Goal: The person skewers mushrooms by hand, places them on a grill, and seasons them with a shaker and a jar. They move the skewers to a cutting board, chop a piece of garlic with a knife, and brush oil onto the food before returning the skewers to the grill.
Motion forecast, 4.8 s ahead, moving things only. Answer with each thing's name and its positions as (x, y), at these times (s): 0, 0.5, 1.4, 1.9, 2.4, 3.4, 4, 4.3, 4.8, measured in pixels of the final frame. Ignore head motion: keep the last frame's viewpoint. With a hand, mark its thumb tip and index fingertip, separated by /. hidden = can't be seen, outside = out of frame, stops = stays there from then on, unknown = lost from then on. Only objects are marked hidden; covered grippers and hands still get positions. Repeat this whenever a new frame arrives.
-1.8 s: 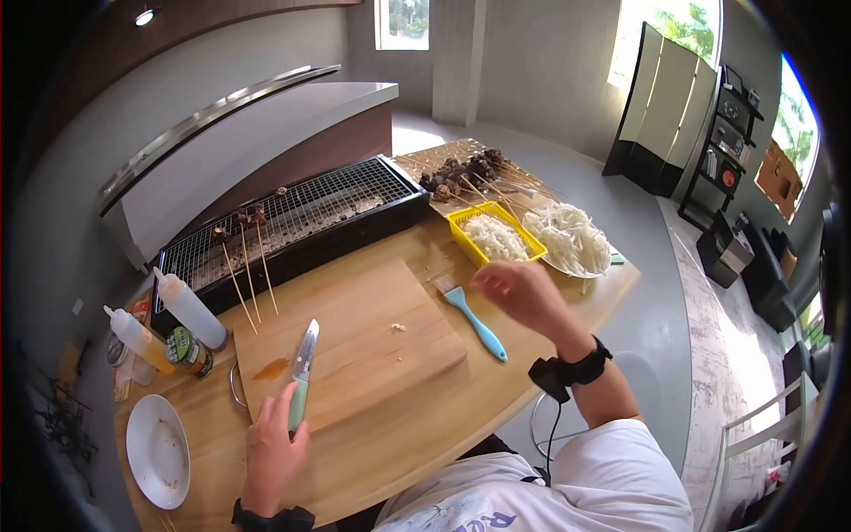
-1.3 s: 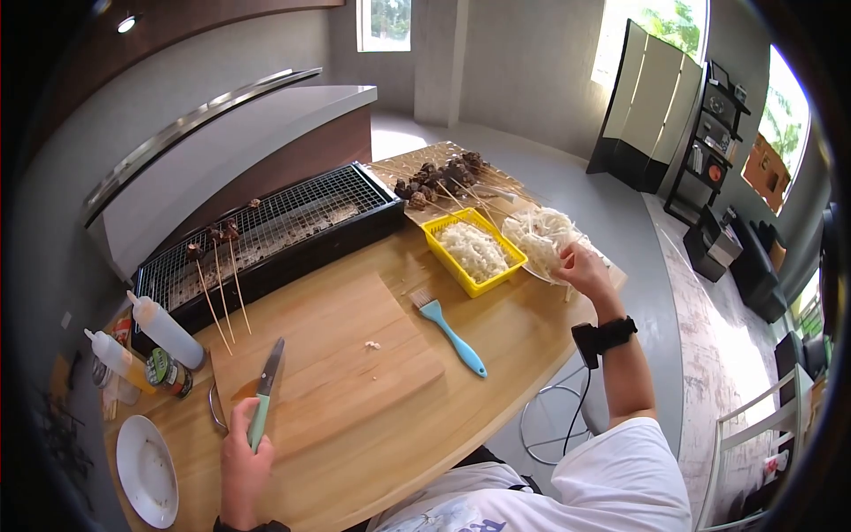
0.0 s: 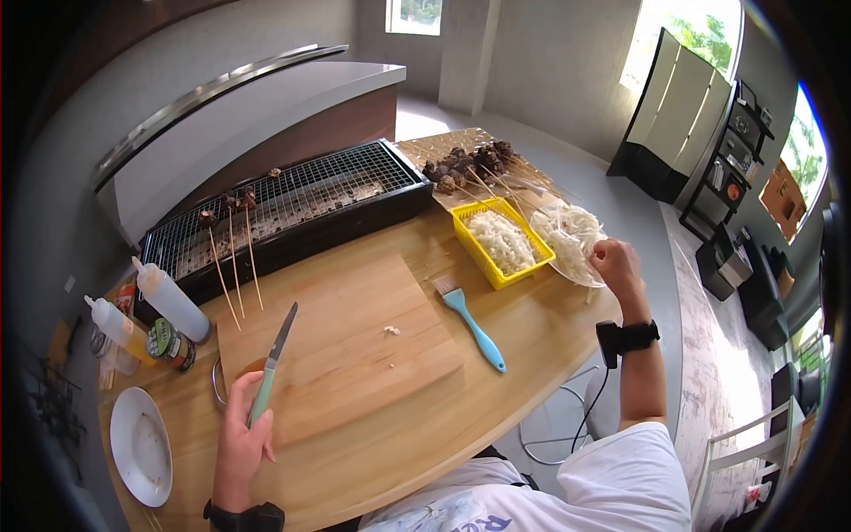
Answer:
green-handled knife: (270, 367) (287, 377) (344, 387) stops
small white mushroom piece: hidden (398, 340) (374, 357) stops
left hand: (268, 415)/(259, 376) (287, 417)/(280, 381) (338, 445)/(329, 391) (332, 455)/(339, 402) (331, 456)/(340, 401) (329, 450)/(335, 397) stops
right hand: (590, 256)/(593, 254) (407, 350)/(411, 341) (383, 362)/(380, 353) stops

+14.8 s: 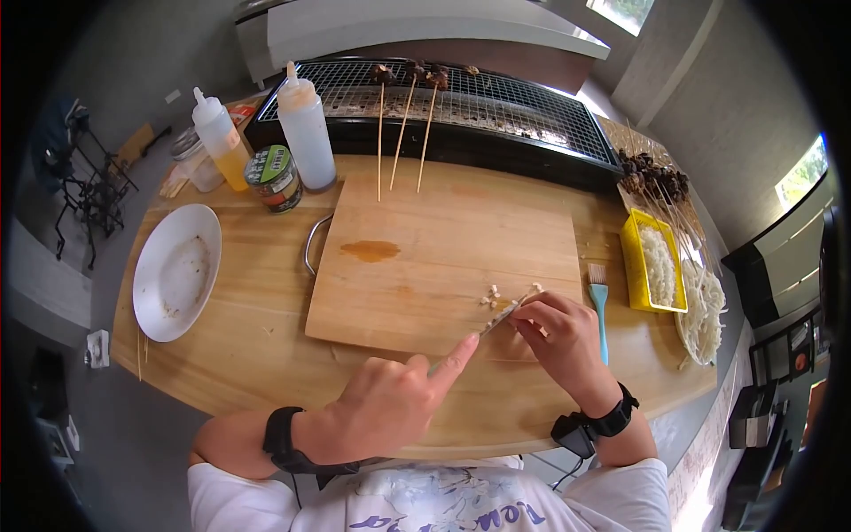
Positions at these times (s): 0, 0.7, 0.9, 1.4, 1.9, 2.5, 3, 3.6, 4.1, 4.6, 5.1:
green-handled knife: (483, 331) (480, 331) (480, 326) (479, 331) (479, 334) (482, 330) (482, 332) (480, 325) (474, 322) stops
left hand: (420, 389)/(467, 338) (418, 389)/(465, 337) (419, 382)/(465, 331) (417, 389)/(464, 336) (418, 392)/(464, 338) (421, 390)/(467, 333) (421, 391)/(466, 335) (425, 384)/(466, 328) (416, 384)/(460, 329) stops

